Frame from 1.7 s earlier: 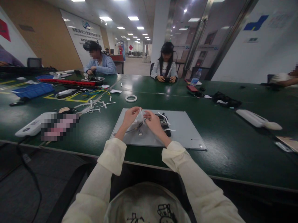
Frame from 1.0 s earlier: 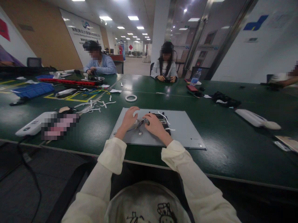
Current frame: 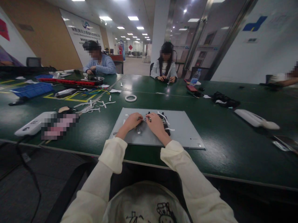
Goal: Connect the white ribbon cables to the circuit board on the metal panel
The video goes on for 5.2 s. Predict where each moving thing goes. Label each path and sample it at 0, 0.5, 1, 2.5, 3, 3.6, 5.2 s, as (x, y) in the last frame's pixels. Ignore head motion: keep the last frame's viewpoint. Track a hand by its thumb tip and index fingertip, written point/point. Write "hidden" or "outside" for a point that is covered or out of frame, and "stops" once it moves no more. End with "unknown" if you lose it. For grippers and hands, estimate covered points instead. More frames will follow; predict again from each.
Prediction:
crumpled white tape strip: (144, 119) (144, 119) (141, 113) (146, 113) (145, 117) (105, 97) hidden
left hand: (141, 120)/(144, 120) (140, 119)/(142, 120) (141, 111)/(141, 110) (148, 116)/(148, 112) (146, 115)/(147, 115) (104, 95)/(105, 99) (124, 99)/(125, 96)
right hand: (147, 118)/(146, 118) (148, 119)/(146, 118) (145, 115)/(143, 113) (148, 113)/(148, 114) (147, 115)/(146, 115) (140, 121)/(136, 122) (136, 129)/(131, 131)

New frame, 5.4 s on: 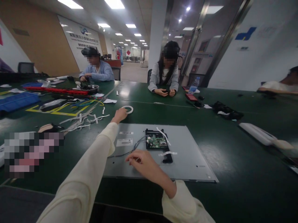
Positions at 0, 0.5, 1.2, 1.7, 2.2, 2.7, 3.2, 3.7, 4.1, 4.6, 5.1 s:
white tape roll: (127, 110) (129, 116) (155, 154) (154, 157) (154, 157) (153, 154) (155, 150) (153, 149) (152, 149) (153, 143) (164, 132)
left hand: (126, 114)/(128, 112) (132, 111)/(131, 115) (145, 148)/(151, 145) (145, 148)/(147, 150) (144, 152)/(148, 150) (145, 146)/(148, 143) (143, 138)/(146, 136) (142, 139)/(143, 135) (135, 136)/(136, 134) (145, 137)/(138, 131) (145, 156)/(137, 138)
right hand: (131, 161)/(124, 163) (147, 140)/(145, 132) (166, 140)/(168, 153) (164, 147)/(169, 156) (164, 148)/(167, 155) (162, 149)/(161, 156) (156, 149)/(151, 149) (157, 144)/(155, 146) (158, 145)/(158, 152) (157, 142)/(155, 144) (164, 138)/(160, 134)

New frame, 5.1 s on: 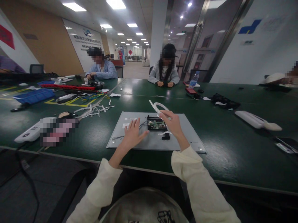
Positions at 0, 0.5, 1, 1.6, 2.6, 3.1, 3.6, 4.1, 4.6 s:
white tape roll: (161, 109) (159, 110) (152, 117) (155, 120) (156, 113) (156, 113) (155, 114) (154, 113) (157, 104)
straight white tape strip: hidden hidden hidden (141, 117) (148, 120) (151, 121) (151, 122) (150, 120) (132, 120)
right hand: (161, 114)/(158, 112) (159, 116)/(157, 114) (155, 119)/(152, 120) (155, 120)/(151, 121) (154, 122)/(150, 119) (154, 121)/(151, 118) (153, 122)/(150, 120) (154, 120)/(151, 118) (153, 108)/(152, 107)

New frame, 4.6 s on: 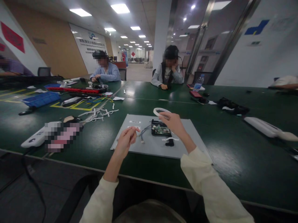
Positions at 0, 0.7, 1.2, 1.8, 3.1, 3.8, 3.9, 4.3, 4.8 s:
white tape roll: (162, 113) (124, 112) (121, 110) (121, 110) (127, 106) (126, 109) stops
straight white tape strip: (137, 129) (129, 133) (129, 142) (140, 147) (143, 138) (150, 135) (149, 134) (150, 134) (152, 134)
left hand: (136, 128)/(139, 132) (130, 133)/(132, 136) (129, 135)/(132, 131) (141, 142)/(138, 133) (131, 110)/(129, 108) (148, 126)/(151, 125) (146, 125)/(149, 124) (146, 125)/(149, 124) (152, 129)/(153, 127)
right hand: (158, 116)/(157, 115) (131, 117)/(128, 117) (129, 118)/(126, 116) (141, 150)/(141, 158) (146, 144)/(146, 150) (150, 141)/(148, 144) (150, 140)/(146, 143) (151, 141)/(149, 131) (152, 138)/(149, 143)

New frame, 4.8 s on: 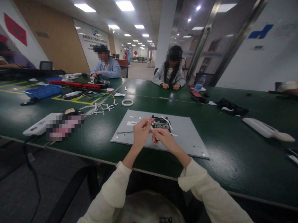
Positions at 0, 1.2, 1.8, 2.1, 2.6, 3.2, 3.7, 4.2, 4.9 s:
left hand: (152, 121)/(154, 120) (141, 116)/(145, 114) (148, 122)/(151, 123) (144, 118)/(147, 116) (149, 122)/(154, 123) (141, 119)/(146, 119) (141, 118)/(148, 118) (148, 122)/(151, 120) (126, 115)/(127, 110)
right hand: (152, 130)/(149, 136) (151, 131)/(150, 134) (150, 131)/(146, 133) (154, 129)/(149, 132) (150, 131)/(149, 137) (149, 134)/(145, 141) (150, 132)/(146, 137) (151, 141)/(145, 134) (154, 129)/(149, 132)

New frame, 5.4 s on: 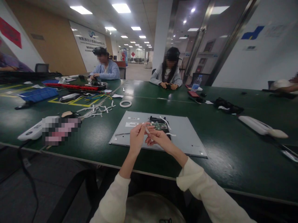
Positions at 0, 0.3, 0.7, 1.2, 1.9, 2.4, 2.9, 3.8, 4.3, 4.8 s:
grey metal panel with circuit board: (157, 132) (157, 132) (157, 132) (157, 132) (157, 132) (157, 132) (157, 132) (201, 132) (233, 139) (237, 138)
straight white tape strip: (147, 130) (139, 123) (143, 127) (142, 126) (141, 125) (141, 126) (141, 126) (180, 115) (199, 120) hidden
left hand: (147, 124)/(151, 124) (138, 114)/(141, 114) (145, 123)/(145, 122) (142, 125)/(145, 122) (142, 125)/(141, 119) (140, 123)/(139, 117) (137, 119)/(135, 113) (135, 120)/(136, 115) (136, 121)/(138, 118) (137, 123)/(139, 124)
right hand: (148, 135)/(144, 137) (147, 138)/(142, 136) (149, 137)/(144, 137) (143, 145)/(142, 133) (143, 147)/(142, 134) (143, 147)/(141, 135) (143, 150)/(140, 137) (172, 123)/(174, 119) (195, 122)/(199, 123) (199, 120)/(206, 122)

